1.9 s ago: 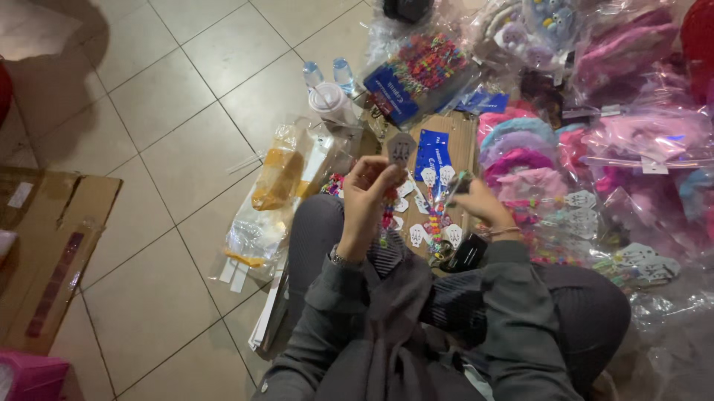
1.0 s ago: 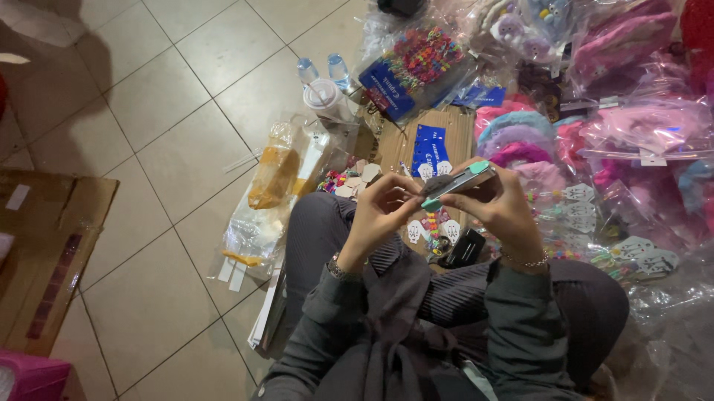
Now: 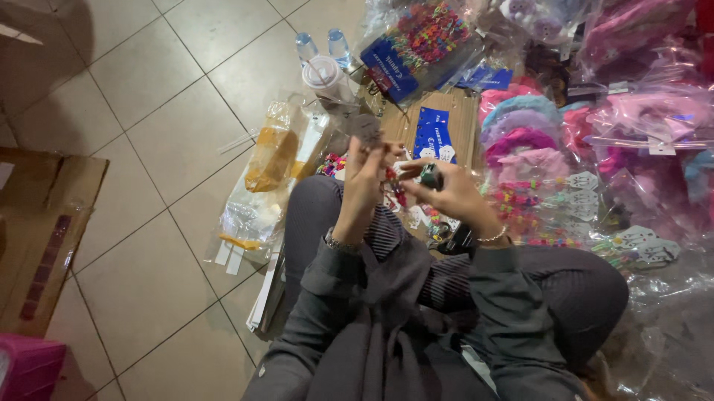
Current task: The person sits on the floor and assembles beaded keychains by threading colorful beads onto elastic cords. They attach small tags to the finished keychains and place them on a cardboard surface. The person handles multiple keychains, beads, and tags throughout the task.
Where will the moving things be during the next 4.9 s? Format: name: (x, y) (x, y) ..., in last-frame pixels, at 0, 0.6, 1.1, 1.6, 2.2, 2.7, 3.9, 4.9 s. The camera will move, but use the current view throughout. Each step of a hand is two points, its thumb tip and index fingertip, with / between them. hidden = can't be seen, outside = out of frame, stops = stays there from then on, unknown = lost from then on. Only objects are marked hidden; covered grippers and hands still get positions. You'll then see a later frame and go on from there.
mint green stapler: (431, 177) (499, 156) (524, 150) (525, 152) (487, 157) (448, 207) stops
colorful beaded keychain with tag: (385, 169) (447, 173) (458, 171) (456, 179) (463, 191) (434, 193) stops
beaded keychain with teal chain and tag: hidden hidden hidden hidden hidden hidden (350, 165) (419, 183)
left hand: (382, 144)/(383, 133) (426, 207)/(428, 190) (420, 223)/(429, 199) (428, 219)/(424, 212) (330, 183)/(319, 166) (274, 211)/(256, 209) (335, 183)/(311, 160) (386, 212)/(399, 200)
right hand: (411, 187)/(404, 174) (461, 148)/(464, 143) (480, 145)/(497, 137) (479, 145)/(492, 150) (465, 157)/(475, 152) (452, 186)/(471, 176) (357, 147)/(359, 145) (456, 165)/(462, 140)

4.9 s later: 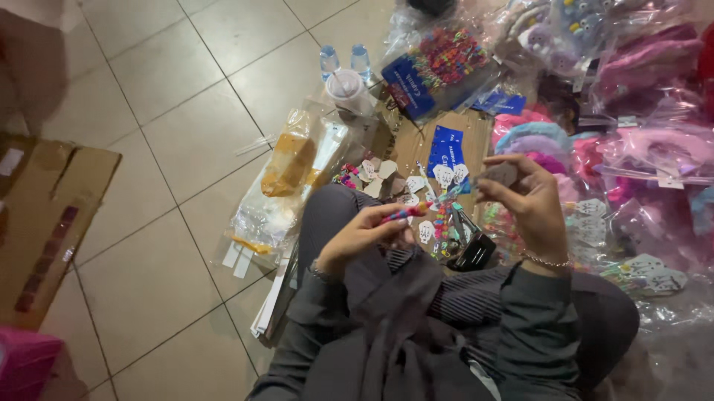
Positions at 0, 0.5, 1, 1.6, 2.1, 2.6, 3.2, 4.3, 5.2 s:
beaded keychain with teal chain and tag: (441, 199) (445, 179) (447, 174) (437, 175) (463, 194) (460, 213) (513, 196) (483, 197) (491, 194)
left hand: (406, 226)/(419, 214) (363, 189)/(367, 182) (361, 192)/(363, 175) (342, 187)/(340, 179) (374, 195)/(366, 173) (458, 222)/(466, 221) (289, 208)/(286, 199) (291, 191)/(284, 187) (287, 191)/(278, 186)
right hand: (478, 185)/(485, 161) (511, 163)/(507, 160) (522, 156)/(517, 151) (509, 161)/(507, 160) (479, 176)/(482, 168) (482, 177)/(479, 169) (530, 155)/(535, 151) (503, 161)/(502, 161) (505, 161)/(507, 157)

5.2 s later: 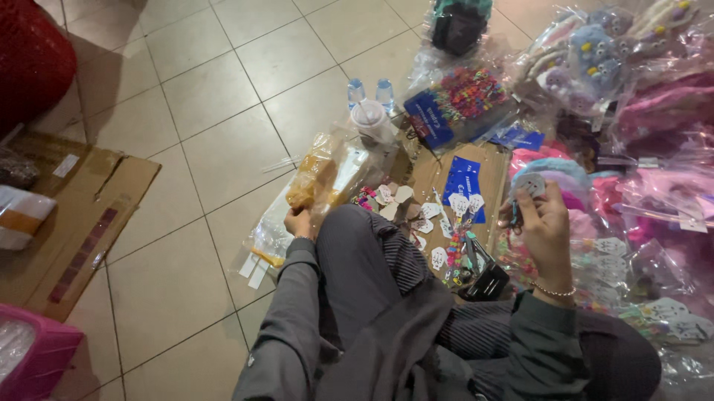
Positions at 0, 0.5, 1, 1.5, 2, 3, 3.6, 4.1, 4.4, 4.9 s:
beaded keychain with teal chain and tag: (508, 221) (507, 226) (502, 227) (516, 224) (515, 225) (508, 227) (456, 250) (481, 248) (492, 252) (492, 267)
small clear plastic sleeve: hidden hidden hidden hidden hidden (254, 228) (426, 220) (418, 215) (435, 220) (454, 250)
left hand: (309, 207)/(302, 202) (306, 202)/(300, 199) (307, 207)/(298, 202) (305, 209)/(298, 204) (300, 212)/(296, 207) (249, 212)/(238, 211) (413, 187)/(426, 202) (356, 178)/(378, 187) (322, 189)/(354, 186) (457, 267)/(458, 240)
right hand: (522, 189)/(525, 185) (532, 187)/(533, 186) (531, 189)/(532, 189) (530, 190)/(531, 190) (531, 190)/(530, 190) (537, 190)/(555, 176) (434, 258)/(430, 222) (455, 228)/(453, 221) (464, 223)/(467, 216) (460, 248)/(461, 246)

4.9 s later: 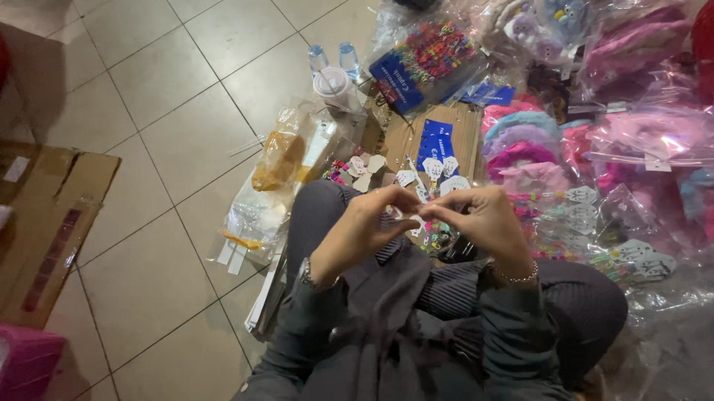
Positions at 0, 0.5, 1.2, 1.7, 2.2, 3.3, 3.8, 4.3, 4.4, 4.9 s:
beaded keychain with teal chain and tag: (455, 226) (490, 188) (433, 47) (411, 48) (401, 67) (385, 92) (402, 140) (419, 158) (418, 159) (404, 170)
small clear plastic sleeve: (416, 213) (394, 209) (388, 201) (388, 201) (387, 202) (386, 199) (399, 202) (409, 204) (408, 202) (401, 200)
left hand: (419, 229)/(419, 202) (399, 196)/(390, 181) (391, 190)/(384, 180) (392, 191)/(382, 182) (389, 193)/(380, 181) (389, 190)/(380, 181) (406, 199)/(408, 185) (416, 207)/(427, 196) (416, 205)/(423, 198) (415, 199)/(423, 174)
right hand: (423, 210)/(424, 208) (493, 174)/(511, 113) (449, 19)/outside (414, 20)/outside (408, 38)/outside (391, 76)/outside (400, 131)/(409, 21) (420, 153)/(419, 60) (421, 153)/(418, 63) (404, 176)/(370, 118)

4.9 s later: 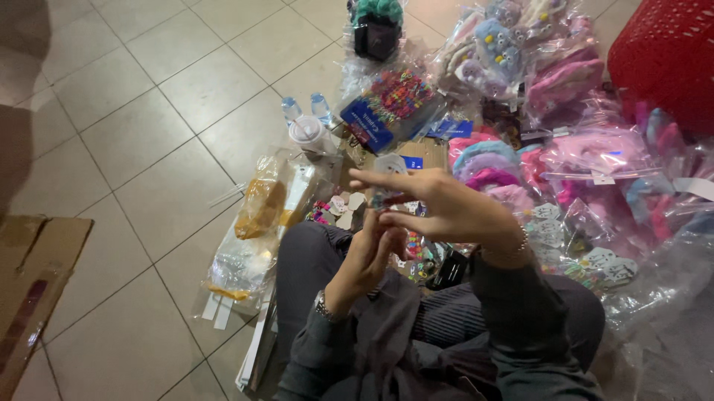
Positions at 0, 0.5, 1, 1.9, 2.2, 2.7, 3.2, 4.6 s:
beaded keychain with teal chain and tag: (380, 209) (395, 215) (395, 228) (399, 231) (400, 234) (405, 235) (416, 242) (414, 243)
small clear plastic sleeve: (380, 236) (392, 238) (393, 244) (397, 249) (398, 250) (402, 249) (413, 256) (412, 257)
left hand: (394, 234)/(398, 210) (401, 233)/(408, 222) (400, 238)/(401, 231) (407, 245)/(410, 231) (408, 250)/(410, 236) (411, 245)/(414, 226) (421, 249)/(422, 237) (417, 244)/(424, 241)
right hand: (381, 216)/(345, 169) (395, 202)/(374, 171) (394, 224)/(367, 189) (408, 221)/(373, 182) (408, 222)/(374, 188) (411, 229)/(379, 204) (414, 230)/(414, 196) (422, 225)/(426, 187)

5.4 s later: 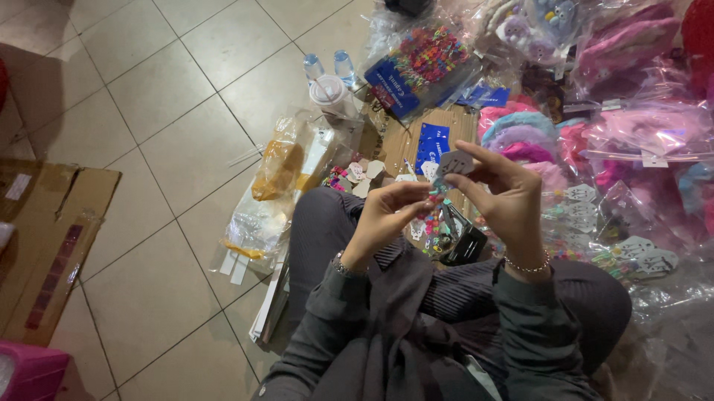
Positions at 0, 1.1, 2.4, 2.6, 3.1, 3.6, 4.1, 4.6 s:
mint green stapler: (450, 218) hidden (448, 211) (448, 209) (492, 161) (474, 184) (477, 178) (506, 162)
beaded keychain with teal chain and tag: (435, 203) (431, 212) (390, 191) (394, 188) (397, 205) (415, 215) (429, 215) (418, 206)
small clear plastic sleeve: (432, 218) (428, 220) (391, 201) (395, 198) (394, 213) (411, 222) (427, 223) (417, 216)
left hand: (437, 210)/(438, 186) (440, 197)/(439, 183) (387, 165)/(378, 164) (391, 165)/(382, 162) (420, 184)/(407, 173) (443, 198)/(434, 182) (459, 204)/(449, 181) (429, 184)/(424, 170)
right hand: (446, 179)/(461, 140) (449, 194)/(449, 162) (439, 223)/(456, 214) (441, 223)/(454, 212) (462, 179)/(468, 146) (455, 206)/(463, 171) (455, 194)/(469, 171) (494, 169)/(496, 159)

